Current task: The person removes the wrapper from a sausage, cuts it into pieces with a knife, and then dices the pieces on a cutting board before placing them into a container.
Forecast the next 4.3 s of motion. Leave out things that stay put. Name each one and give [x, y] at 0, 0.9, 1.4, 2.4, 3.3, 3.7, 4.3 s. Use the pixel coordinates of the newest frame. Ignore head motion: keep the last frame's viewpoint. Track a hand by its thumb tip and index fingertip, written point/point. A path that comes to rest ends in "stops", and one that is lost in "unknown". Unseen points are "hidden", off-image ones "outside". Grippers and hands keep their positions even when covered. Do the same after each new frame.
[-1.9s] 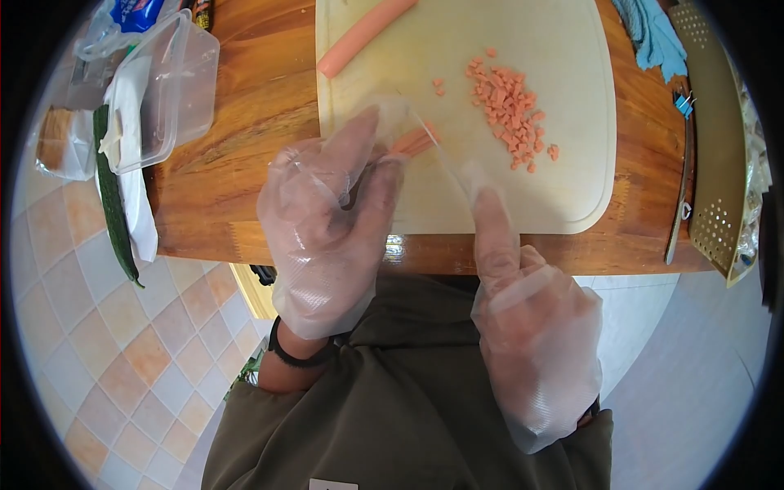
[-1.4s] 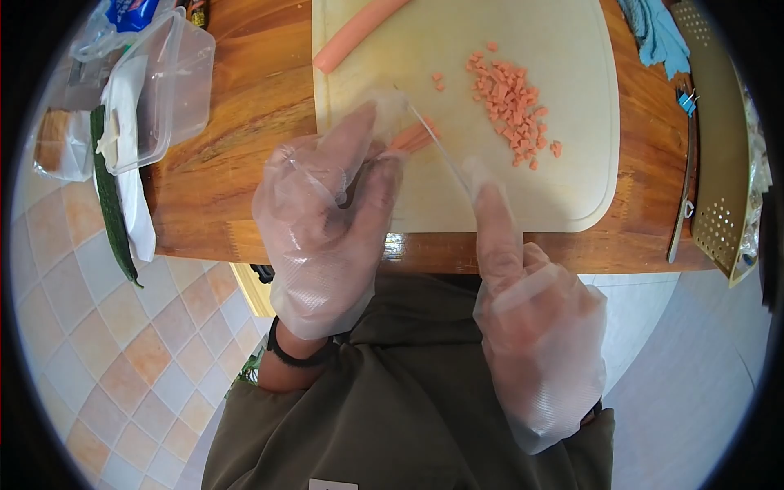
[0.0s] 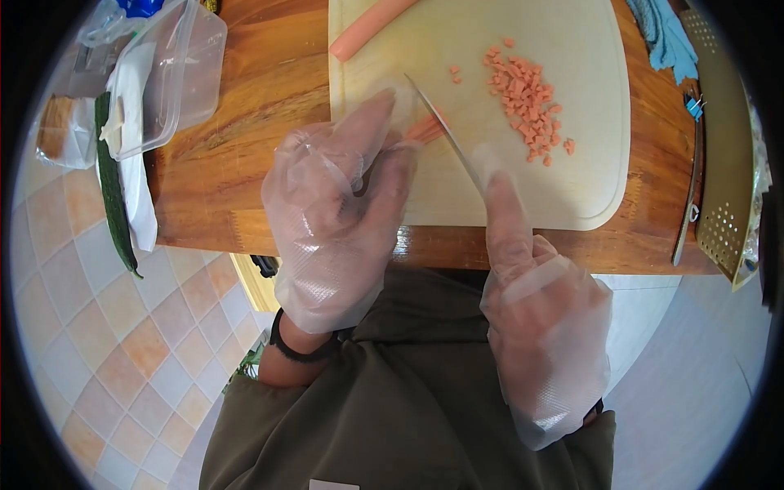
kitchen knife with cream handle: [467, 165] [465, 167] [463, 166] [460, 172] [456, 172] stops
right hand: [524, 275]/[497, 172] [527, 275]/[495, 177] [525, 278]/[492, 173] [525, 279]/[486, 182] [514, 287]/[481, 182] stops

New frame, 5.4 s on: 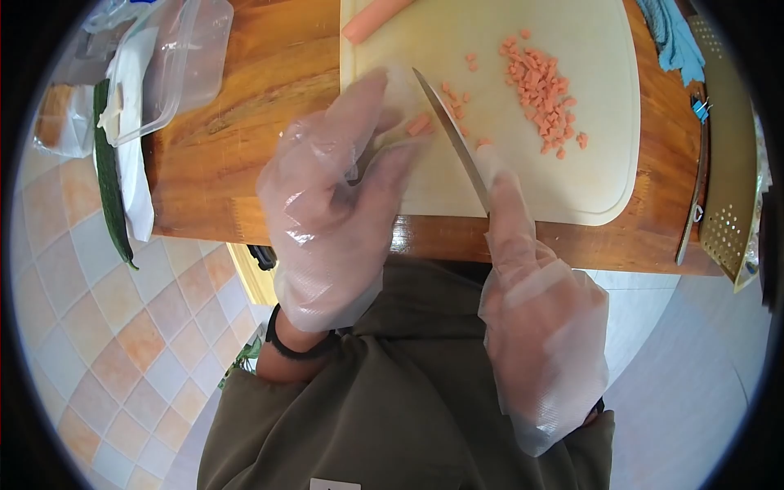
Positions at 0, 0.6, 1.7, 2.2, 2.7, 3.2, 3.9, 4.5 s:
kitchen knife with cream handle: [470, 168] [461, 174] [459, 171] [460, 173] [453, 173] [447, 171] [456, 169] [447, 171]
left hand: [387, 156]/[372, 78] [380, 154]/[367, 73] [382, 156]/[358, 80] [385, 153]/[383, 81] [367, 141]/[301, 75] [390, 132]/[339, 60] [376, 125]/[337, 67] [377, 130]/[330, 68]
right hand: [504, 277]/[497, 171] [515, 279]/[486, 179] [492, 286]/[489, 181] [502, 288]/[490, 187] [483, 286]/[481, 186] [495, 285]/[481, 182] [493, 277]/[489, 183] [488, 271]/[482, 188]

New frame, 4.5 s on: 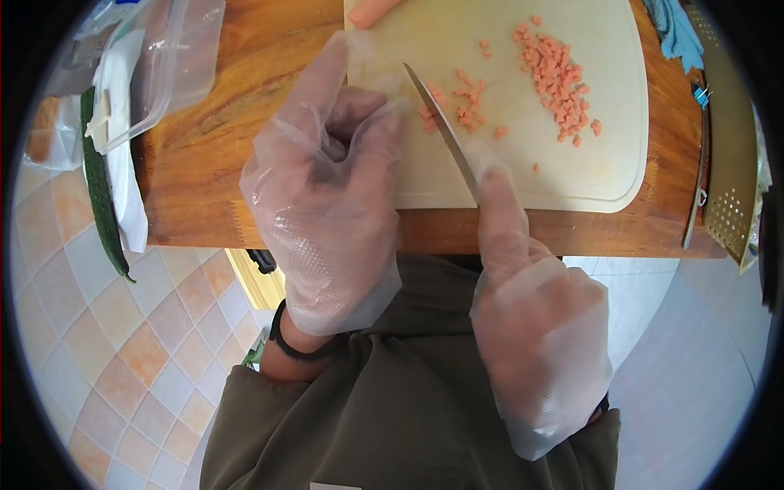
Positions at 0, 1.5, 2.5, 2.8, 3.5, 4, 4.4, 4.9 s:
kitchen knife with cream handle: [462, 162] [566, 153] [605, 170] [612, 174] [639, 173] [646, 166] [652, 138] [639, 121]
pile of diced sausage: [555, 80] [560, 78] [569, 71] [551, 59] [561, 74] stops
left hand: [387, 120]/[334, 56] [611, 178]/[490, 42] [597, 218]/[621, 122] [562, 181]/[603, 83] [601, 137]/[624, 91] [562, 86]/[579, 45] [548, 48]/[556, 30] [587, 58]/[558, 46]
right hand: [508, 264]/[499, 179] [586, 243]/[587, 162] [656, 237]/[654, 205] [663, 239]/[661, 189] [684, 252]/[688, 221] [679, 231]/[690, 190] [663, 176]/[672, 114] [741, 161]/[741, 149]

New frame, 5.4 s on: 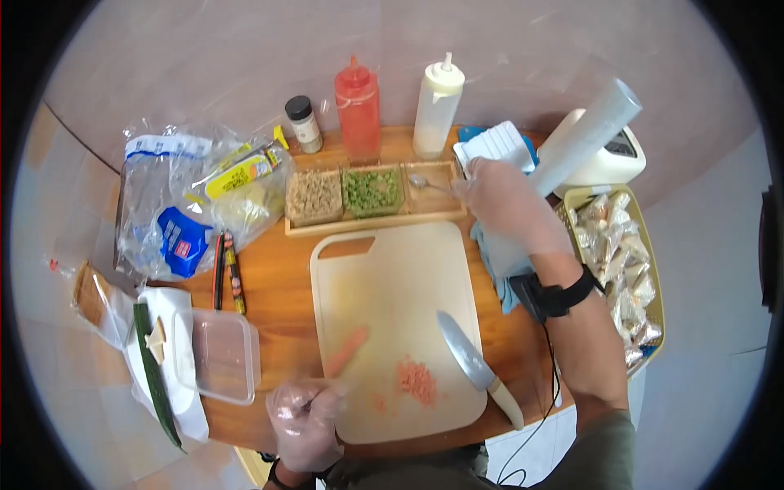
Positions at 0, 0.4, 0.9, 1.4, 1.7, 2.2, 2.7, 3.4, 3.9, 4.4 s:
kitchen knife with cream handle: [480, 371] [480, 371] [480, 371] [480, 371] [480, 371] [480, 371] [480, 371] [494, 389] [485, 419] [457, 424]
small metal spoon: [430, 185] [434, 181] [375, 196] stops
clear square container: [431, 189] [431, 189] [431, 189] [430, 185] [435, 184] [409, 306] stops
left hand: [343, 396]/[335, 398] [339, 374]/[336, 386] [340, 389]/[336, 389] [332, 384]/[328, 383] [328, 383]/[323, 383] [334, 401]/[336, 403] [328, 390]/[324, 383] [364, 441]/[355, 426] [412, 433]/[360, 407] [430, 426]/[379, 392]
right hand: [460, 190]/[470, 183] [468, 186]/[473, 186] [400, 191]/[410, 199] [446, 193]/[428, 140] [452, 203]/[434, 155] [419, 329]/[404, 262] [486, 380]/[501, 324] [503, 421]/[514, 404] [486, 447]/[493, 415] [465, 452]/[470, 418]

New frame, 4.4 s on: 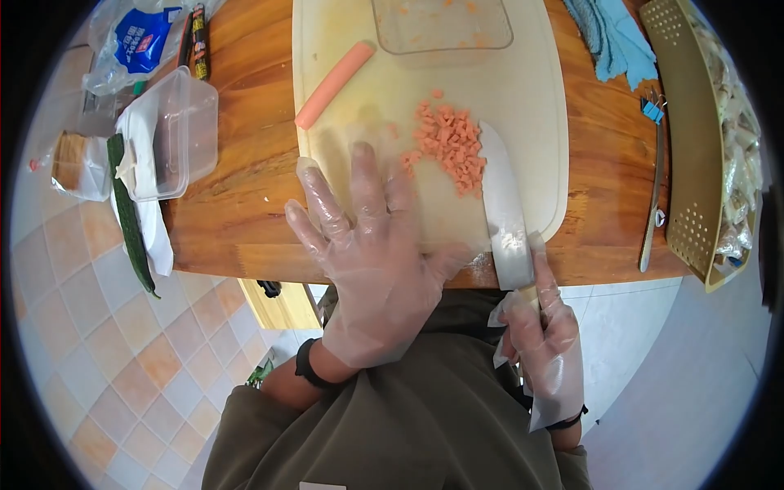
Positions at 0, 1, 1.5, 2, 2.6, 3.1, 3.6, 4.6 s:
kitchen knife with cream handle: [511, 251] [461, 261] [489, 262] [542, 155] [536, 119] [541, 103] [544, 119] [499, 223]
pile of diced sausage: [450, 145] [435, 150] [440, 148] [445, 110] stops
left hand: [468, 243]/[388, 167] [469, 246]/[409, 153] [394, 183]/[371, 107] [450, 130]/[386, 2] [483, 85]/outside [417, 65]/outside [351, 83]/outside [459, 201]/[379, 122]
right hand: [518, 305]/[531, 245] [480, 321]/[478, 261] [506, 330]/[502, 259] [583, 233]/[550, 150] [579, 180]/[552, 129] [598, 159]/[552, 113] [602, 233]/[556, 133] [513, 285]/[519, 219]

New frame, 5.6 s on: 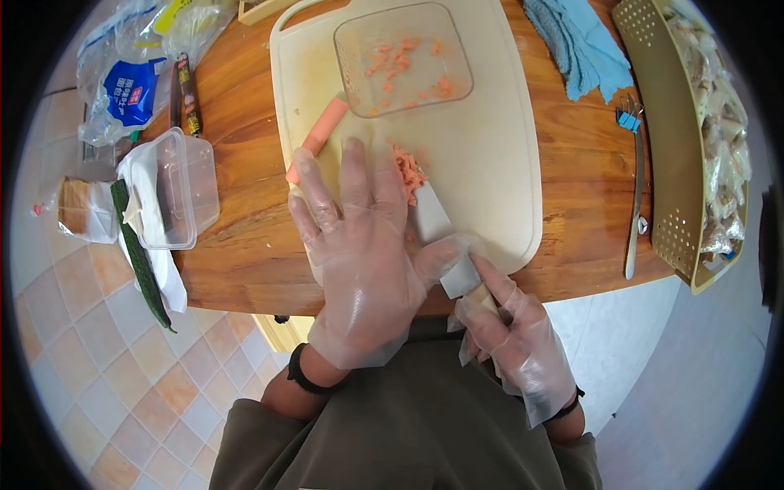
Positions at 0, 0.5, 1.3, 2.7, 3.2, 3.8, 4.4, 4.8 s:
kitchen knife with cream handle: [452, 262] [464, 265] [508, 183] [477, 285] [498, 231] [467, 242] [479, 267] [510, 220]
pile of diced sausage: [407, 174] [406, 184] [384, 205] [384, 205] [388, 181] [399, 177] [382, 175] [397, 182]
left hand: [464, 242]/[378, 156] [412, 234]/[360, 154] [354, 217]/[289, 125] [294, 229]/[288, 209] [296, 231]/[287, 216] [297, 237]/[292, 219] [447, 267]/[394, 189] [355, 230]/[356, 218]
right hand: [468, 312]/[471, 254] [485, 315]/[479, 261] [519, 278]/[525, 185] [525, 275]/[544, 323] [543, 289]/[533, 248] [500, 298]/[503, 251] [503, 325]/[503, 276] [528, 295]/[534, 246]

